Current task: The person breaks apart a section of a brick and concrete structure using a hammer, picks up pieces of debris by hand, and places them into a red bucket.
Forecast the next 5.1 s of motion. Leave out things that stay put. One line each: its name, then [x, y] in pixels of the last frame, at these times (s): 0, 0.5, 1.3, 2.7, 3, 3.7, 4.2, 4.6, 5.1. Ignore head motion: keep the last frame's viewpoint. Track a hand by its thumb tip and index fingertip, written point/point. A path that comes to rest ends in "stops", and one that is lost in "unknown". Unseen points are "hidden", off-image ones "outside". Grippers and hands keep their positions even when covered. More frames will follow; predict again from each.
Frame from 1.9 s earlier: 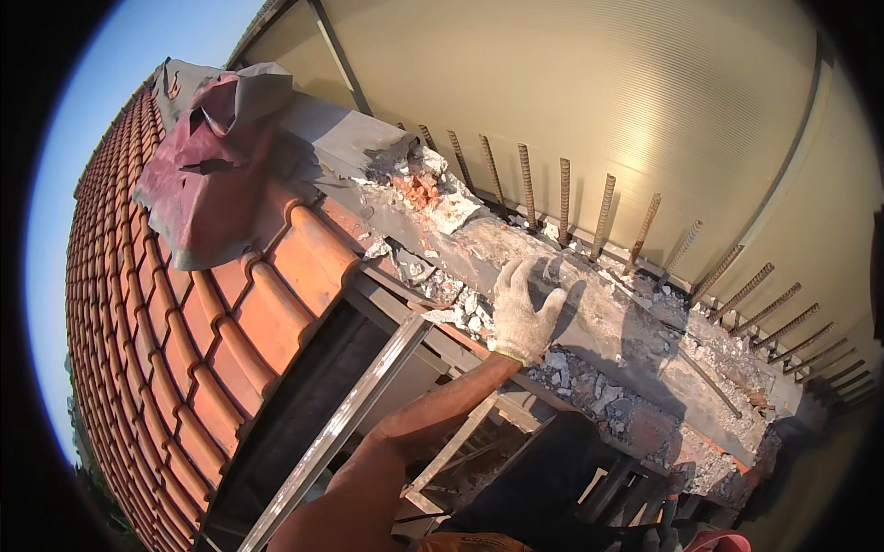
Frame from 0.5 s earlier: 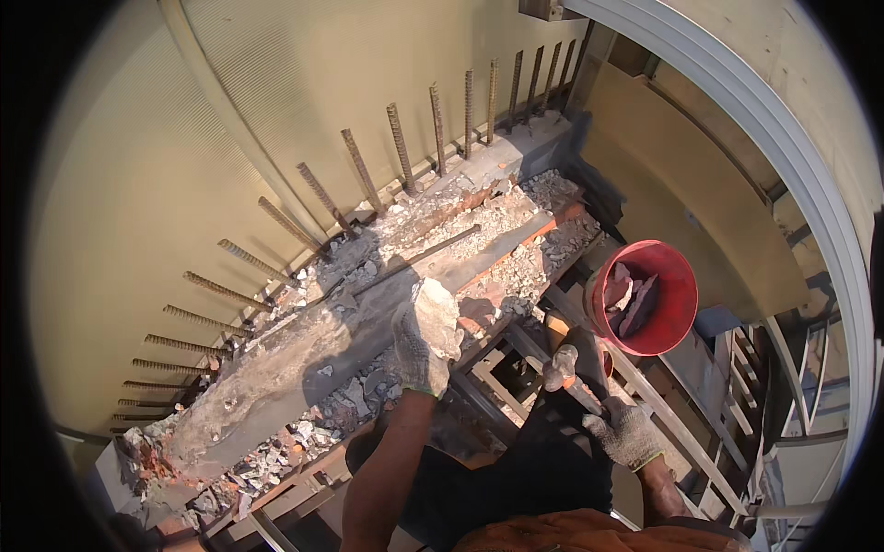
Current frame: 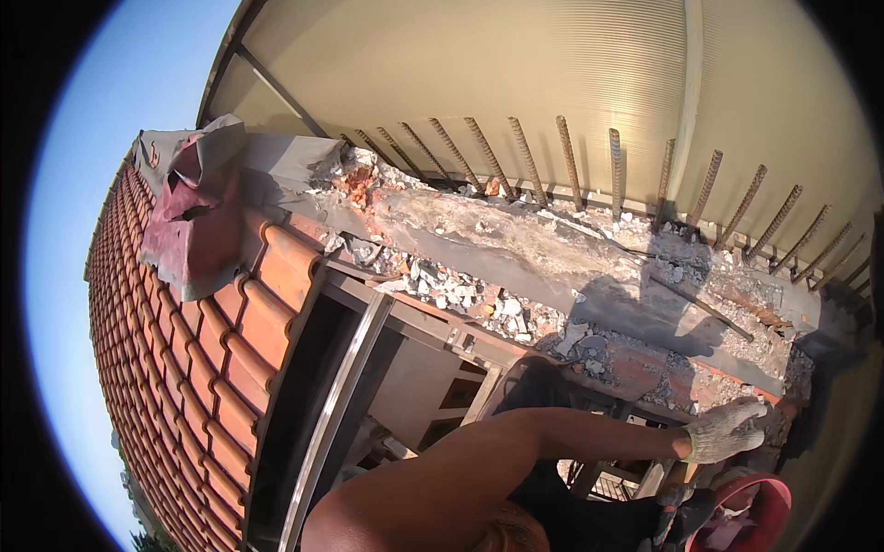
hammer with orange and black handle: [668, 517] [592, 302] [354, 220] [357, 224] [227, 97] [301, 62] [270, 91] [296, 143] [332, 144]
left hand: [748, 435]/[752, 405] [309, 308]/[279, 297] [312, 316]/[289, 300] stops
right hand: [652, 541]/[656, 542] [603, 340]/[622, 336] [362, 232]/[388, 214] [371, 233]/[383, 214] [231, 127]/[250, 127] [295, 97]/[312, 110] [271, 103]/[292, 121] [295, 137]/[317, 154] [326, 139]/[351, 151]

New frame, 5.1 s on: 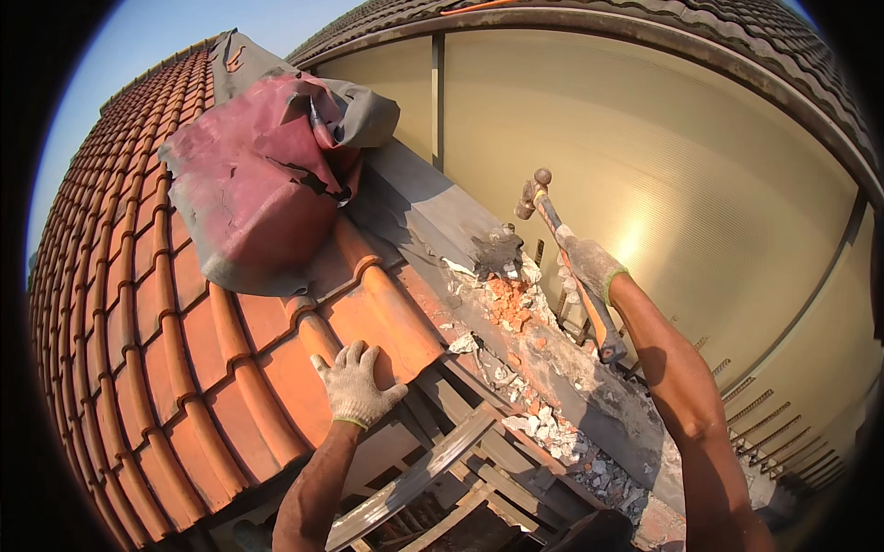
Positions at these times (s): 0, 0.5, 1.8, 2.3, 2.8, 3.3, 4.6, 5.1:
hammer with orange and black handle: [559, 235] [564, 262] [564, 201] [566, 199] [580, 193] [558, 229] hidden outside
small white plaster chunk: hidden [473, 259] [473, 259] [473, 259] [473, 259] [473, 259] [457, 274] [608, 376]
left hand: [404, 389]/[376, 350] [407, 385]/[379, 346] [408, 386]/[381, 347] [406, 388]/[376, 348] [404, 389]/[375, 350] [403, 390]/[374, 350] [457, 262]/[424, 259] [591, 360]/[586, 350]
right hand: [562, 226]/[570, 255] [559, 251]/[558, 283] [556, 223]/[566, 252] [563, 224]/[569, 254] [574, 209]/[574, 241] [557, 252]/[560, 270] outside outside

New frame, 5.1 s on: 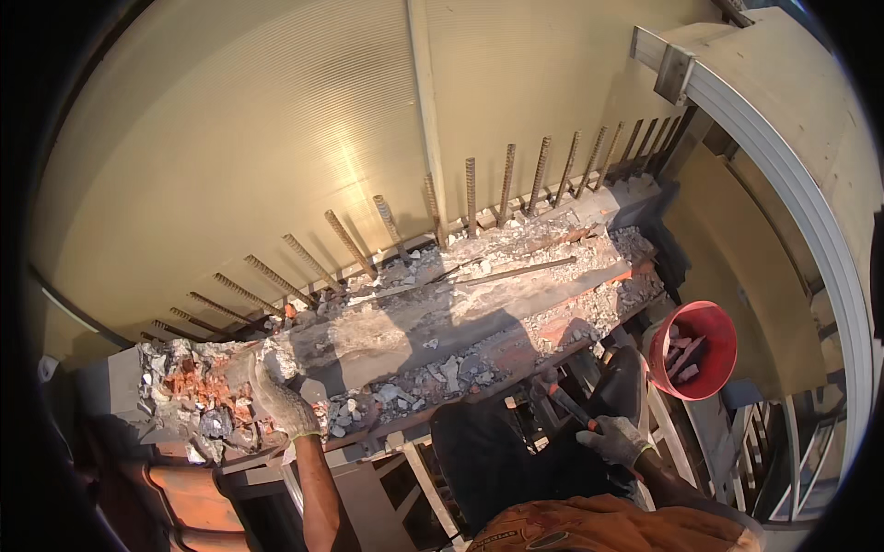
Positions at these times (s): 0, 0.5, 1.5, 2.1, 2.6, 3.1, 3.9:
hammer with orange and black handle: [573, 408] [605, 438] [223, 377] [232, 379] [244, 396] [226, 368] [236, 420]
small white plaster chunk: [278, 364] [696, 325] hidden hidden hidden hidden hidden
left hand: [267, 356]/[268, 342] [684, 325]/[668, 311] [151, 322]/[159, 327] [149, 332]/[161, 335] [148, 345]/[153, 331] [135, 332]/[150, 328] [131, 341]/[142, 333]
right hand: [579, 433]/[594, 433] [595, 451]/[609, 454] [243, 372]/[240, 343] [248, 386]/[252, 352] [252, 386]/[251, 353] [235, 369]/[243, 338] [244, 422]/[242, 383]

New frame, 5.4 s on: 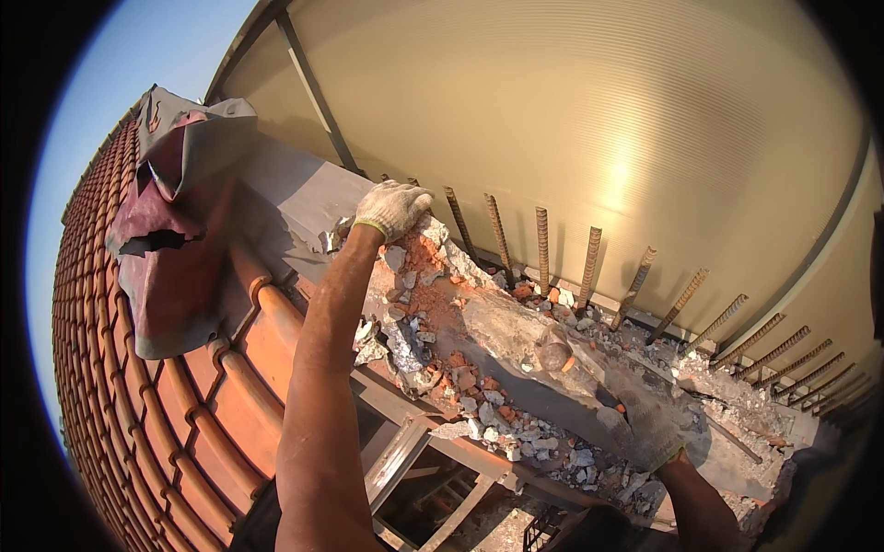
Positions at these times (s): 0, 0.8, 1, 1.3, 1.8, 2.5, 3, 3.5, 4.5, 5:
hammer with orange and black handle: [601, 393] [483, 264] [463, 312] [473, 284] [473, 289] [490, 266] [478, 284] [488, 330] [492, 273] hidden
left hand: [425, 199]/[426, 194] [426, 180]/[435, 190] [424, 188]/[428, 198] [424, 183]/[430, 196] [421, 213]/[429, 208] [433, 210]/[438, 201] [433, 208]/[434, 187] [433, 200]/[428, 175] [446, 191]/[438, 177] [436, 179]/[430, 188]
right hand: [604, 418]/[614, 396] [495, 277]/[519, 268] [483, 326]/[501, 300] [484, 299]/[514, 282] [497, 312]/[512, 291] [503, 294]/[525, 279] [502, 307]/[520, 288] [506, 334]/[520, 311] [514, 294]/[538, 280] [682, 508]/[686, 518]

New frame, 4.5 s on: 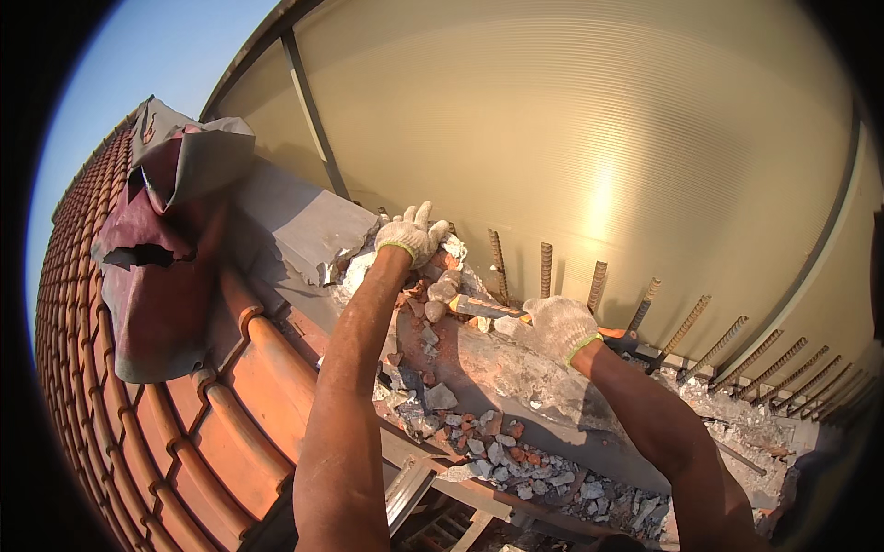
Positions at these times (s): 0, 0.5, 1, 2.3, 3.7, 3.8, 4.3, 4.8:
long orange tile shard: hidden [556, 356] [556, 356] hidden [577, 360] [548, 357] [555, 349] [587, 356]
left hand: [441, 225]/[432, 211] [429, 213]/[422, 221] [391, 211]/[383, 218] unknown
right hand: [514, 330]/[536, 315] [695, 523]/[699, 532] [707, 539]/outside unknown

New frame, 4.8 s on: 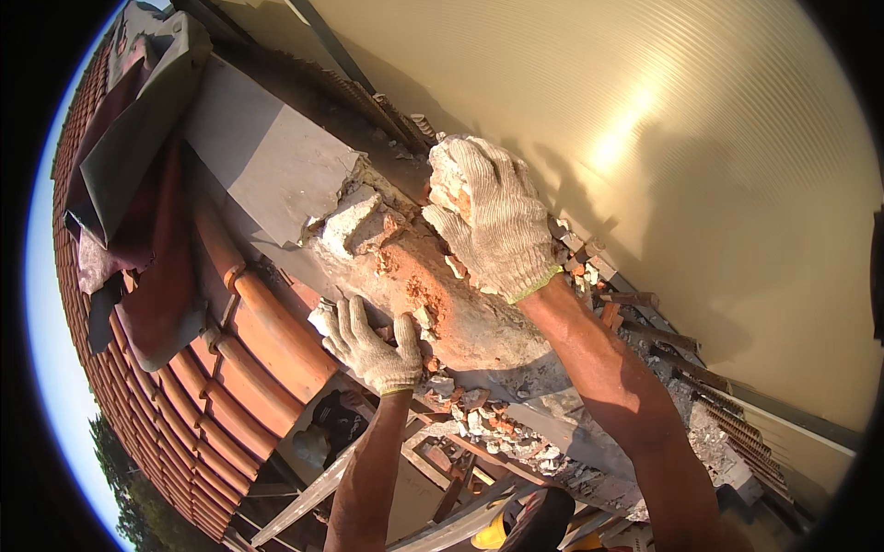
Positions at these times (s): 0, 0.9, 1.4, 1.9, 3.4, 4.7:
left hand: [405, 316]/[354, 296] [420, 310]/[368, 291] [415, 307]/[377, 289] [411, 311]/[371, 291] [395, 312]/[356, 293] [363, 303]/[331, 287]
right hand: [451, 209]/[468, 155] [453, 159]/[462, 154] [466, 148]/[474, 142] [436, 144]/[451, 136] [472, 205]/[496, 184] [564, 389]/[584, 371]

